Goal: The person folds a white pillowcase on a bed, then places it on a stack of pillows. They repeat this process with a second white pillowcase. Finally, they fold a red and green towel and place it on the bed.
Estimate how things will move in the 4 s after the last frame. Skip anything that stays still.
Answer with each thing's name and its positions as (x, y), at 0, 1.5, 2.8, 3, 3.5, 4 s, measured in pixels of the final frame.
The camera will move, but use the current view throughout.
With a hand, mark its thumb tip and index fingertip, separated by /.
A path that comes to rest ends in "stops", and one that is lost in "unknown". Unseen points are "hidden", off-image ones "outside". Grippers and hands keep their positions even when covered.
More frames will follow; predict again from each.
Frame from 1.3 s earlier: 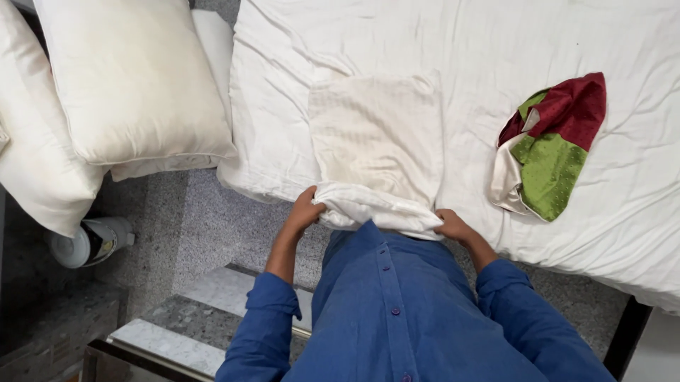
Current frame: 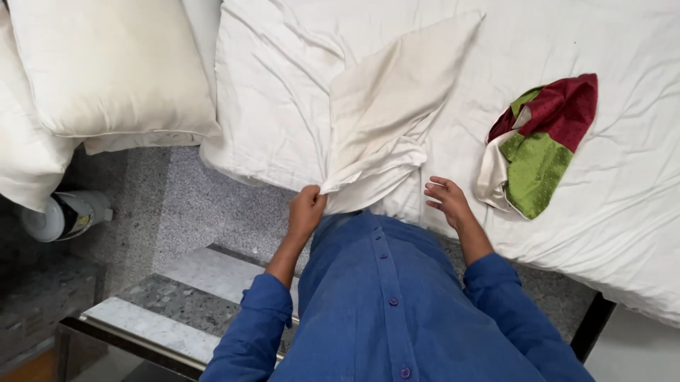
white striped pillowcase: (388, 115) (387, 121) (443, 68) (414, 70) (385, 146) (397, 122)
left hand: (324, 191)/(319, 194) (313, 190)/(321, 185) (233, 72)/(225, 69) (191, 86)/(191, 95) (289, 213)/(294, 205) (327, 113)/(333, 98)
right hand: (430, 181)/(429, 177) (369, 170)/(370, 152) (651, 101)/(639, 82) (648, 124)/(652, 87) (443, 220)/(429, 206) (478, 118)/(477, 112)

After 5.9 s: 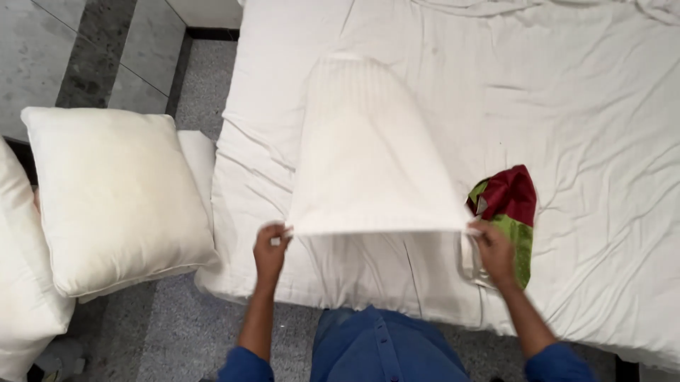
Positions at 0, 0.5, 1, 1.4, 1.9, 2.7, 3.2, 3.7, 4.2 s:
white striped pillowcase: (370, 154) (374, 246) (360, 120) (341, 172) (345, 184) (352, 260) (317, 262) (249, 240) (262, 199)
left hand: (292, 237)/(286, 231) (307, 292)/(313, 294) (170, 111)/(172, 106) (252, 245)/(236, 229) (334, 273)/(336, 263) (348, 289)/(349, 285) (204, 317)/(206, 314) (26, 253)/(43, 273) (18, 310)/(36, 311)
right hand: (479, 239)/(473, 227) (446, 300)/(443, 300) (602, 126)/(594, 117) (396, 264)/(390, 258) (353, 274)/(353, 263) (389, 225)/(391, 221) (436, 206)/(436, 208) (444, 141)/(440, 138) (497, 83)/(502, 79)

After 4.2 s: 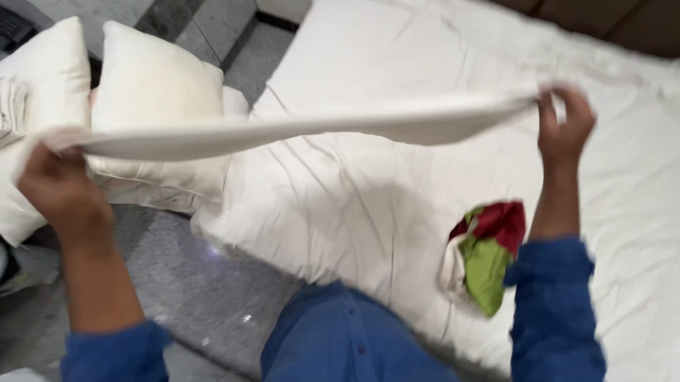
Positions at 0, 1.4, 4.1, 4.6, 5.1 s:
white striped pillowcase: (313, 125) (374, 207) hidden (365, 154) (362, 196)
left hand: (78, 145)/(91, 153) (309, 201)/(313, 187) unknown
right hand: (539, 100)/(544, 98) (485, 230)/(485, 230) unknown

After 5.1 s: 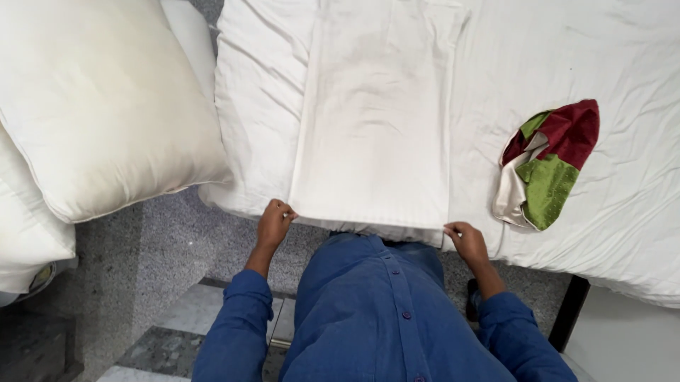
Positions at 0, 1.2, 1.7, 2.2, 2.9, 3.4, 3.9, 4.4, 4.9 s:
white striped pillowcase: (377, 111) (381, 116) (379, 114) (368, 120) (350, 157) (354, 206) (350, 288) (455, 356) (446, 371)
left hand: (296, 215)/(292, 214) (331, 66)/(326, 68) (349, 41)/(354, 50) (344, 65)/(350, 63) (342, 117)/(350, 104) (375, 260)/(381, 250) (309, 374)/(319, 353) outside (261, 331)/(244, 337)
right hand: (444, 230)/(447, 227) (409, 60)/(412, 52) (399, 65)/(404, 51) (393, 78)/(383, 62) (363, 142)/(355, 137) (370, 168)/(368, 148) (355, 228)/(350, 221) (587, 176)/(583, 167) (632, 255)/(635, 251)

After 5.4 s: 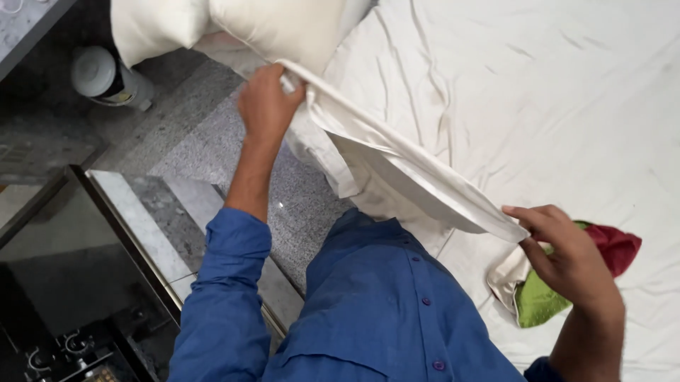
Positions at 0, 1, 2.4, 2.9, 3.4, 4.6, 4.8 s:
white striped pillowcase: (388, 170) (423, 177) (577, 158) (535, 120) (608, 53) (467, 162) (487, 142)
left hand: (301, 86)/(282, 75) (308, 141)/(322, 127) (348, 82)/(350, 61) unknown
right hand: (519, 244)/(510, 217) (588, 196)/(591, 194) unknown

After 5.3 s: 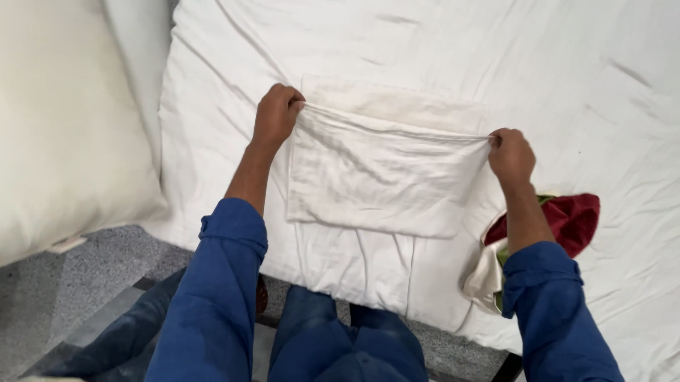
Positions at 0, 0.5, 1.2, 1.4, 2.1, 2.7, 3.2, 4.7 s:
white striped pillowcase: (385, 164) (392, 142) (392, 176) (390, 195) (374, 284) outside hidden outside
left hand: (302, 104)/(300, 100) (305, 61)/(302, 54) (299, 235)/(292, 230) (286, 244)/(283, 250) (245, 312)/(240, 302) outside unknown
right hand: (493, 137)/(493, 137) (507, 112)/(512, 104) (455, 255)/(453, 256) (481, 268)/(478, 269) (541, 305)/(540, 291) outside unknown

